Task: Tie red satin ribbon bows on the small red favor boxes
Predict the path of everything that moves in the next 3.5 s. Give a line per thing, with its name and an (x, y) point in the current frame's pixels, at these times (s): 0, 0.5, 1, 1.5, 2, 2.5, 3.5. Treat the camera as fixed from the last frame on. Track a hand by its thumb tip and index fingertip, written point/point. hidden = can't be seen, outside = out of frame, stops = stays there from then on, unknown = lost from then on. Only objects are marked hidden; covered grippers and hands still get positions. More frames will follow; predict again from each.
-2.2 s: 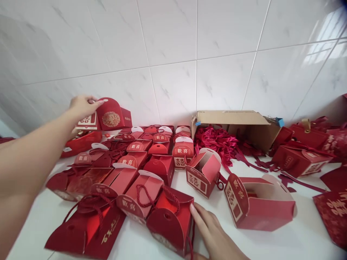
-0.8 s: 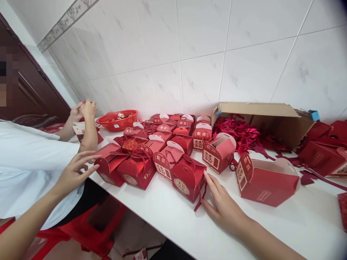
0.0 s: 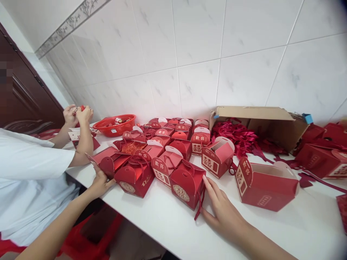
dark red favor box with gold emblem and cord: (188, 185) (188, 185) (186, 169) (193, 162) (190, 161) (188, 153) (191, 152)
pinkish red favor box with rounded flaps: (166, 166) (166, 166) (166, 166) (164, 161) stops
right hand: (204, 206)/(203, 177) (191, 216)/(207, 173) (188, 177)/(198, 156) (195, 170)/(202, 153) (193, 168)/(198, 149) (197, 169)/(200, 149) (273, 189)/(285, 158)

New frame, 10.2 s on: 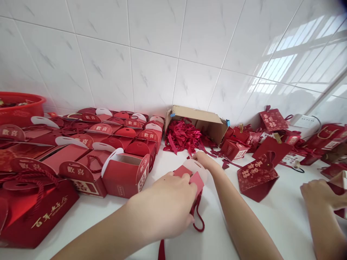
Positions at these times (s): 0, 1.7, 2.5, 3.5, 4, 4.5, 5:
small red favor box with cord handle: (190, 181) (183, 184) (183, 182) (180, 190) (196, 183) (180, 178) (180, 178)
red satin ribbon: hidden (238, 190) (233, 195) (232, 195) (226, 199) (250, 186) (201, 191)
left hand: (187, 213)/(190, 201) (181, 195)/(173, 193) (187, 199)/(177, 200) (193, 168)/(189, 176) (193, 156)/(186, 161) (171, 175)/(168, 168) (171, 171)/(178, 159)
right hand: (190, 160)/(191, 160) (213, 164)/(218, 170) (207, 172)/(205, 176) (200, 171)/(200, 177) (204, 157)/(196, 161) (254, 143)/(244, 152) (187, 160)/(184, 167)

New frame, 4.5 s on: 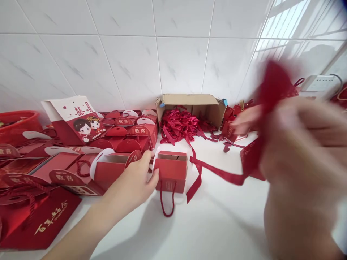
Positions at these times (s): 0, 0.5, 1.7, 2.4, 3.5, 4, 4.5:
small red favor box with cord handle: (171, 171) (172, 171) (183, 182) (187, 186) (173, 179) stops
red satin ribbon: (230, 176) (193, 181) (209, 189) (211, 197) (160, 163) (168, 162) (173, 158)
left hand: (160, 169)/(157, 163) (162, 165)/(168, 152) (170, 179)/(175, 164) (169, 168)/(167, 178) unknown
right hand: (233, 123)/(224, 136) (176, 152)/(175, 159) (181, 160)/(178, 169) (181, 165)/(179, 175) (202, 159)/(189, 149) (211, 139)/(206, 135) (206, 115)/(208, 114)

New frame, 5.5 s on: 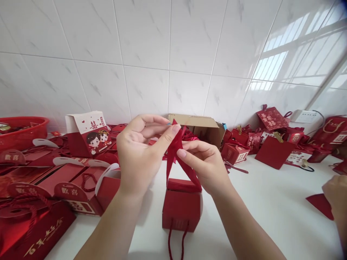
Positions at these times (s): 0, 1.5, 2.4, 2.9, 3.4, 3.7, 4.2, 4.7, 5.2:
small red favor box with cord handle: (182, 205) (182, 205) (182, 205) (182, 205) (182, 205) (182, 205) (182, 205) (198, 214) (198, 213)
red satin ribbon: (178, 155) (180, 183) (181, 184) (193, 147) (185, 160) (184, 155) (189, 184) (199, 195) (197, 199)
left hand: (178, 127)/(168, 126) (177, 137)/(177, 135) (173, 134)/(171, 129) (191, 146)/(187, 133) (186, 146)/(185, 133) (184, 141)/(185, 133) (146, 169)/(158, 172) (144, 212)/(155, 217) (139, 214)/(151, 217)
right hand: (181, 153)/(183, 151) (204, 141)/(205, 135) (218, 137)/(220, 136) (205, 145)/(204, 143) (199, 157)/(186, 159) (198, 156)/(183, 157) (236, 182)/(237, 190) (250, 199)/(252, 206) (248, 199)/(243, 193)

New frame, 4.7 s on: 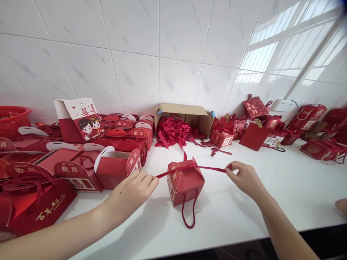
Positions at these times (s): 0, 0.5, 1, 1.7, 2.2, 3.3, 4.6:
small red favor box with cord handle: (185, 182) (186, 183) (184, 185) (184, 183) (183, 182) (182, 187) (180, 189)
left hand: (139, 183)/(149, 187) (134, 185)/(145, 188) (183, 178)/(183, 166) (182, 179)/(170, 168) (178, 184)/(159, 186) (182, 163)/(181, 161) (191, 164)/(186, 160)
right hand: (228, 169)/(229, 175) (227, 171)/(224, 168) (194, 182)/(182, 163) (191, 171)/(195, 165) (193, 176)/(207, 177) (193, 171)/(188, 163) (183, 171)/(191, 183)

